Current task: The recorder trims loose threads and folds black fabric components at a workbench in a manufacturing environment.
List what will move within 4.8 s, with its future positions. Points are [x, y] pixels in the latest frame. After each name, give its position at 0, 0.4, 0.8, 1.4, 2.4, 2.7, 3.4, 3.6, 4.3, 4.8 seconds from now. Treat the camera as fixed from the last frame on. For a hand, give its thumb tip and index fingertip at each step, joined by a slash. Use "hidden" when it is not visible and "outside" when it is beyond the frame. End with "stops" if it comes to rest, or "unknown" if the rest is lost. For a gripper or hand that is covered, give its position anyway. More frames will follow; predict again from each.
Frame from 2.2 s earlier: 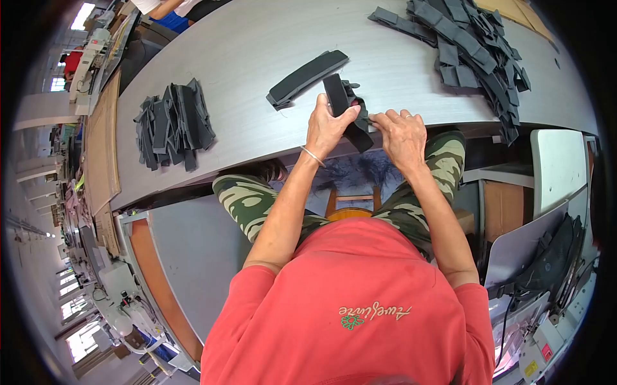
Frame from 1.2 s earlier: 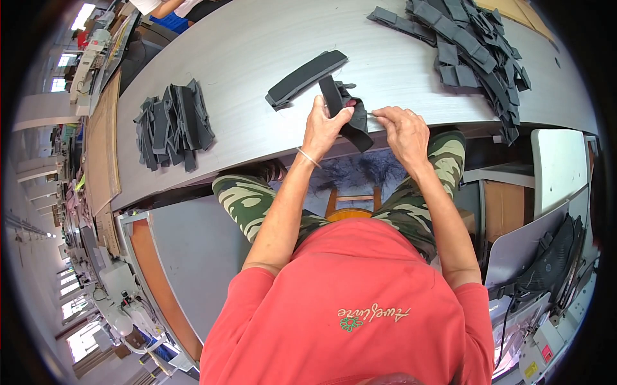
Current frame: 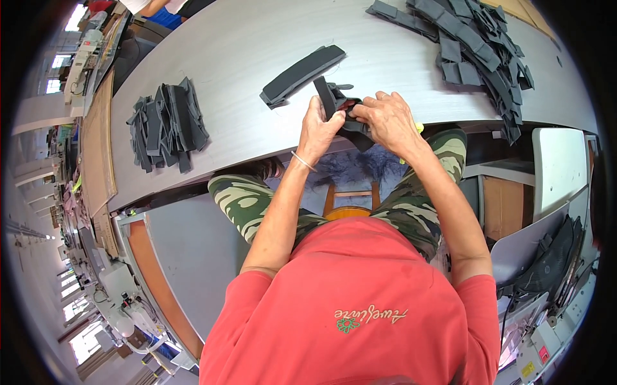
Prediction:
black fabric strap piece: [340, 112] [340, 112] [298, 114] [293, 116] [266, 118] [227, 119] [191, 114] stops
black fabric strap piece: [303, 74] [303, 74] [303, 74] [303, 74] [303, 74] [303, 74] [312, 81] [326, 86] [295, 98] [293, 126]
thread snips with yellow-green cord: [358, 116] [357, 117] [401, 130] [379, 149] [359, 157] [352, 113] [371, 122] [375, 125] [348, 132] [344, 117]
left hand: [342, 110]/[334, 104] [340, 111]/[333, 105] [297, 104]/[305, 96] [262, 101]/[273, 104] [235, 115]/[246, 113] [227, 110]/[211, 95] [222, 102]/[225, 96] [315, 125]/[323, 117] [308, 116]/[316, 107] [257, 114]/[304, 97]
right hand: [366, 117]/[358, 114] [364, 117]/[359, 116] [394, 122]/[384, 110] [357, 152]/[359, 126] [348, 167]/[346, 163] [341, 111]/[325, 101] [343, 93]/[340, 67] [344, 109]/[352, 92] [317, 141]/[326, 97] [331, 126]/[327, 92]

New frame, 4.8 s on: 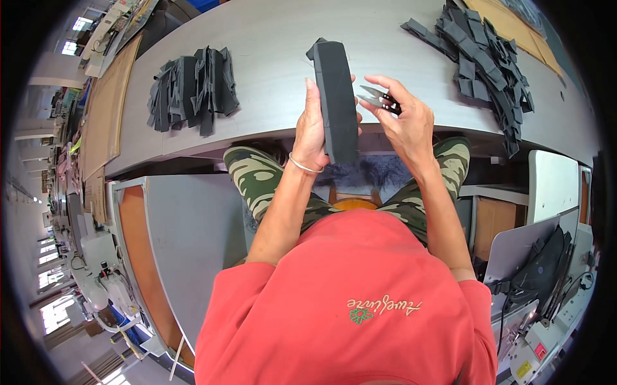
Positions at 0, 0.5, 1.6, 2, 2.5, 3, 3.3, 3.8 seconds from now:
black fabric strap piece: [335, 100] [341, 103] [333, 104] [339, 106] [356, 114] [367, 61] [339, 75] [341, 84]
thread snips with yellow-green cord: [382, 100] [372, 87] [371, 126] [413, 112] [403, 108] [428, 96] [401, 104] [391, 104]
left hand: [308, 81]/[348, 79] [313, 84]/[352, 85] [301, 84]/[342, 93] [311, 84]/[346, 101] [336, 89]/[362, 106] [299, 102]/[350, 76] [356, 100]/[362, 83] [342, 97]/[359, 84]
right hand: [369, 106]/[372, 77] [374, 91]/[370, 80] [372, 131]/[370, 121] [395, 113]/[400, 93] [383, 111]/[393, 96] [402, 93]/[400, 88] [380, 107]/[376, 100] [382, 110]/[379, 92]

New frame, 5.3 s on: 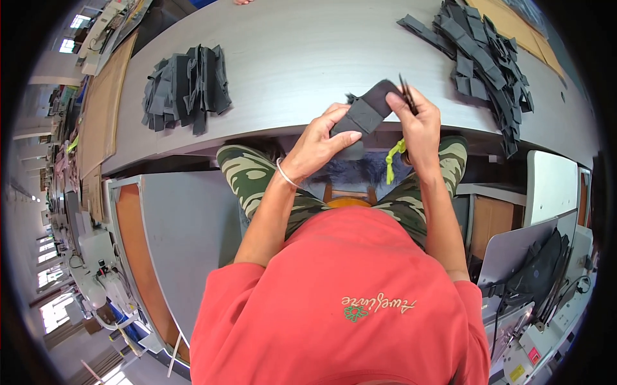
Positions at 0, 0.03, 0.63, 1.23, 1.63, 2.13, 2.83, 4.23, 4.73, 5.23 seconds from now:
black fabric strap piece: [362, 116] [363, 114] [352, 106] [354, 115] [353, 115] [354, 83] [358, 106] [352, 103] [344, 103] [355, 108]
thread snips with yellow-green cord: [408, 96] [410, 93] [387, 119] [384, 114] [386, 111] [381, 129] [387, 111] [378, 114] [356, 137] [382, 135]
left hand: [361, 134]/[360, 114] [361, 135]/[358, 114] [346, 114]/[345, 109] [350, 125]/[347, 117] [348, 131]/[344, 120] [342, 134]/[343, 126] [342, 136]/[342, 132] [335, 132]/[334, 130] [325, 120]/[325, 103] [337, 124]/[332, 114]
right hand: [385, 99]/[382, 97] [388, 97]/[385, 95] [378, 122]/[377, 110] [375, 120]/[377, 109] [375, 118]/[375, 104] [358, 128]/[354, 126] [373, 111]/[376, 100] [368, 116]/[371, 106] [353, 148]/[348, 125] [373, 141]/[368, 125]

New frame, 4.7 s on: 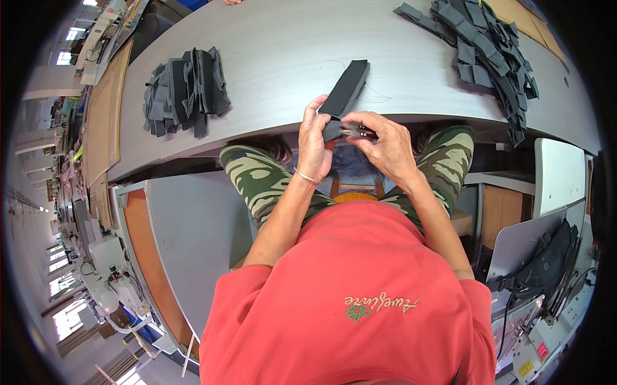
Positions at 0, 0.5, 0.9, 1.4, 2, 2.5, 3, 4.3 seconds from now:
black fabric strap piece: [344, 96] [356, 102] [348, 97] [367, 97] [357, 101] [354, 98] [365, 116] [344, 163]
thread snips with yellow-green cord: [358, 131] [385, 128] [370, 124] [374, 127] [392, 124] [367, 140] [399, 118] [393, 109]
left hand: [325, 115]/[324, 97] [338, 119]/[333, 109] [338, 120]/[332, 106] [355, 124]/[355, 107] [354, 119]/[347, 109] [352, 115]/[344, 108] [369, 116]/[363, 99] [359, 114]/[364, 115]
right hand: [355, 142]/[349, 119] [375, 134]/[369, 118] [363, 138]/[359, 111] [372, 130]/[365, 119] [382, 129]/[385, 113] [370, 143]/[372, 135] [390, 125]/[385, 112] [396, 117]/[392, 104]

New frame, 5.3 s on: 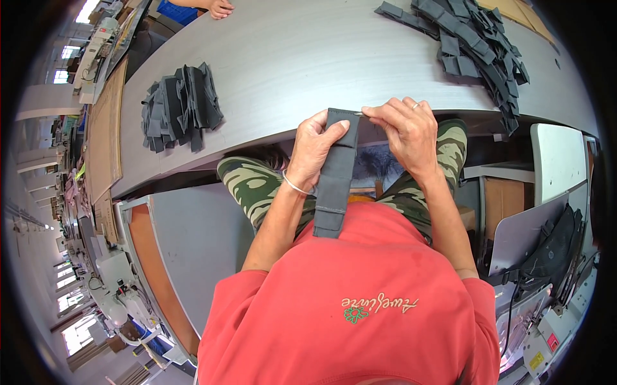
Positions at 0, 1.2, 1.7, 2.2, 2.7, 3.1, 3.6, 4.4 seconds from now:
black fabric strap piece: [335, 171] [360, 139] [351, 126] [351, 100] [325, 100] [318, 113] [306, 107] [306, 117]
thread snips with yellow-green cord: [367, 115] [404, 77] [391, 118] [386, 140] [368, 153] [371, 150] [386, 125] [360, 126]
left hand: [346, 121]/[350, 119] [344, 134]/[369, 137] [346, 146]/[352, 108] [344, 125]/[322, 91] [308, 97]/[317, 98] [319, 104]/[316, 113] [336, 119]/[312, 115] [343, 132]/[313, 126]
right hand: [374, 119]/[369, 111] [382, 82]/[381, 85] [368, 136]/[367, 106] [380, 140]/[375, 133] [372, 153]/[361, 145] [382, 150]/[371, 143] [374, 135]/[378, 114] [365, 131]/[367, 123]

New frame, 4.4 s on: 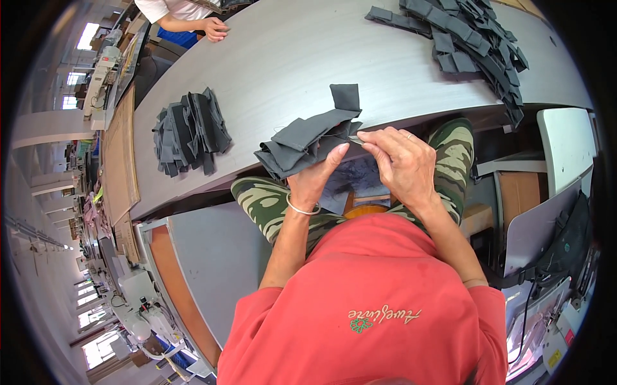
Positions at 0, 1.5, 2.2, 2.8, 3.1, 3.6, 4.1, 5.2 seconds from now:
black fabric strap piece: [307, 137] [308, 130] [317, 130] [323, 127] [333, 128] [335, 138] [342, 149] [347, 157]
thread snips with yellow-green cord: [360, 140] [353, 136] [345, 137] [346, 131] [355, 137] [368, 127] [366, 125] [358, 132]
left hand: [345, 147]/[315, 144] [328, 144]/[318, 129] [339, 148]/[327, 136] [346, 145]/[333, 133] [331, 131]/[321, 127] [326, 125]/[323, 119] [336, 135]/[331, 113] [347, 144]/[342, 124]
right hand: [366, 145]/[366, 137] [360, 142]/[359, 129] [345, 138]/[349, 132] [352, 134]/[355, 132] [358, 140]/[354, 135] [379, 135]/[373, 119] [376, 130]/[369, 117] [367, 138]/[363, 129]

